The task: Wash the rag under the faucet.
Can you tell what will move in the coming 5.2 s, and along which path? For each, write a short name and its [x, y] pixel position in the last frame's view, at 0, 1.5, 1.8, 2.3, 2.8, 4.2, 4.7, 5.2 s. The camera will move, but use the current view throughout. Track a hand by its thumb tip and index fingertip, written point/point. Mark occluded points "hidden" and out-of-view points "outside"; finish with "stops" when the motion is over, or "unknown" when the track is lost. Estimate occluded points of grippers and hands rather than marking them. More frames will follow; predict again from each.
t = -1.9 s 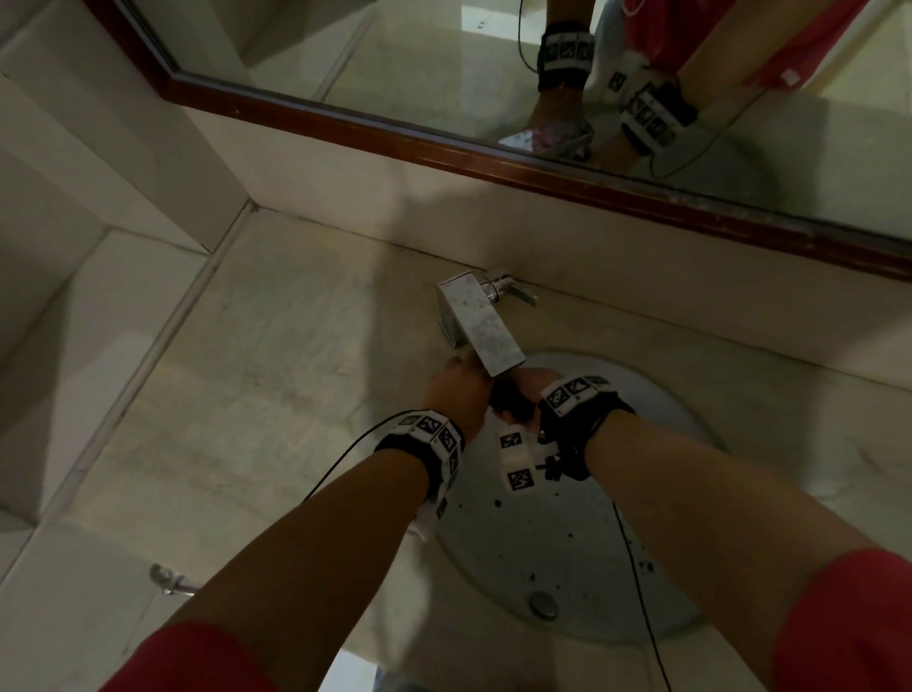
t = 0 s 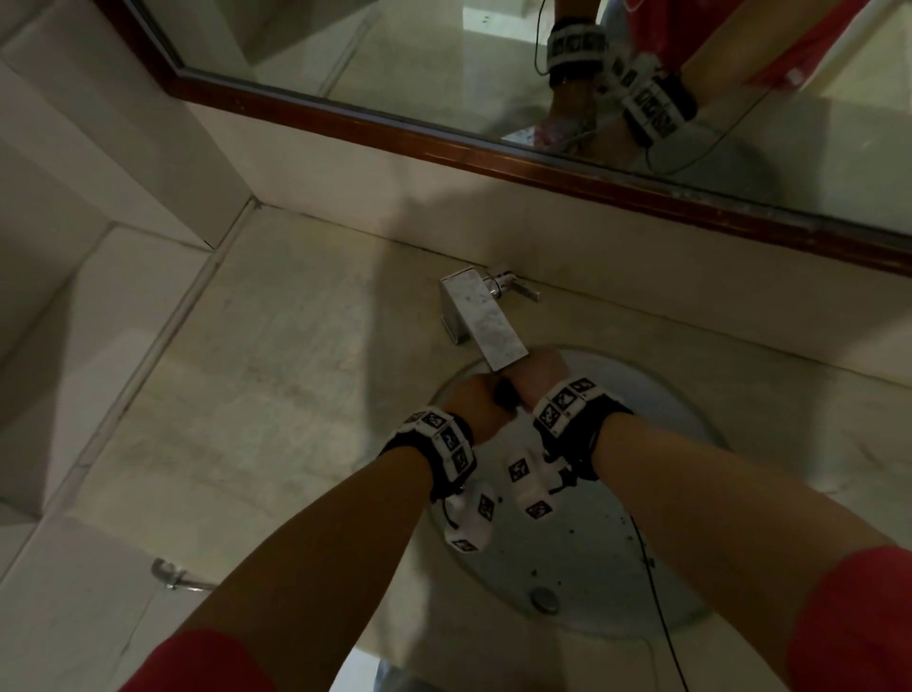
dark rag: [504, 392] [500, 401] [508, 383] [494, 381] [580, 420] [627, 413] [647, 408] [644, 424]
left hand: [513, 405]/[505, 406] [517, 413]/[512, 412] [510, 384]/[501, 408] [493, 399]/[470, 407] [553, 429]/[547, 404] [607, 375]/[641, 367] [629, 433]/[622, 421] [628, 462]/[621, 456]
right hand: [499, 361]/[507, 364] [505, 368]/[515, 378] [524, 333]/[520, 341] [524, 313]/[522, 294] [575, 384]/[568, 381] [598, 445]/[599, 441] [655, 421]/[665, 426] [641, 428]/[656, 435]

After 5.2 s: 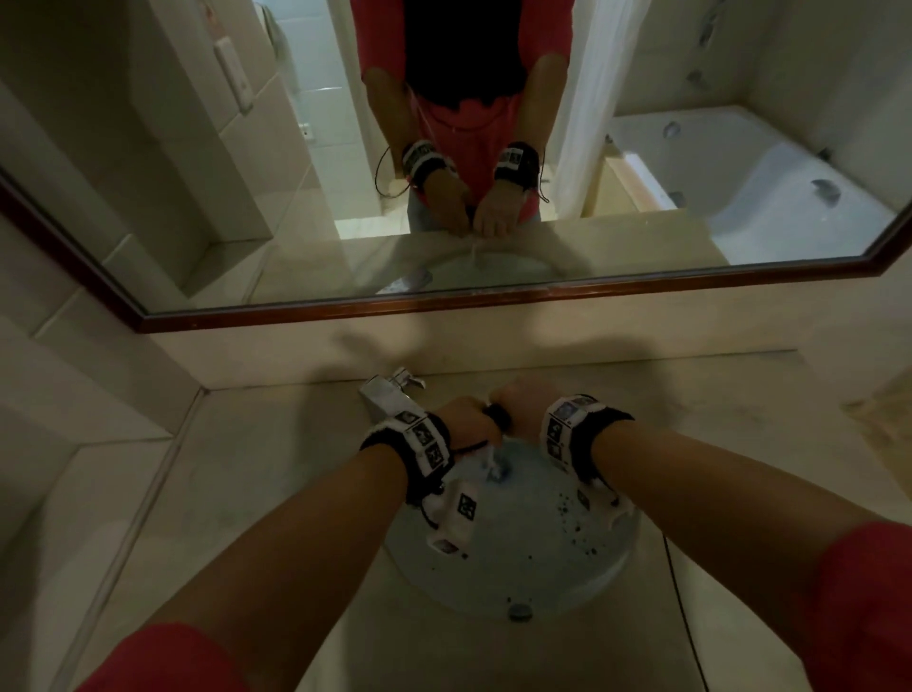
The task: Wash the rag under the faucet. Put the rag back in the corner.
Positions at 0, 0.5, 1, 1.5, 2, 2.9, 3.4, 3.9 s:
dark rag: [496, 417] [498, 421] [502, 411] [510, 406] [533, 430] [486, 417] [298, 516] outside
left hand: [495, 442]/[490, 441] [462, 406]/[477, 396] [471, 390]/[487, 381] [510, 425]/[504, 425] [553, 448]/[543, 436] [472, 439]/[466, 403] [325, 581]/[284, 540] outside
right hand: [498, 421]/[508, 423] [492, 427]/[484, 422] [487, 436]/[489, 436] [526, 401]/[539, 407] [535, 406]/[542, 403] [492, 406]/[494, 403] [319, 459]/[304, 484] outside

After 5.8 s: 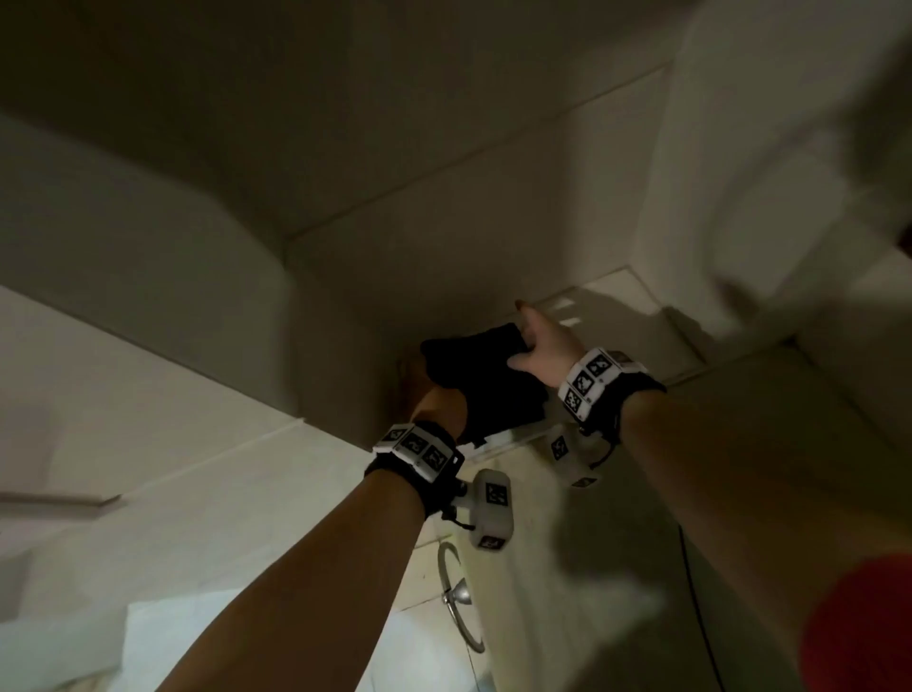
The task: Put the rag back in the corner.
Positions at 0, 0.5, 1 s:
dark rag: [482, 378] [459, 377] [447, 375]
right hand: [511, 360]/[519, 302] [502, 400]/[483, 380] [486, 406]/[479, 382]

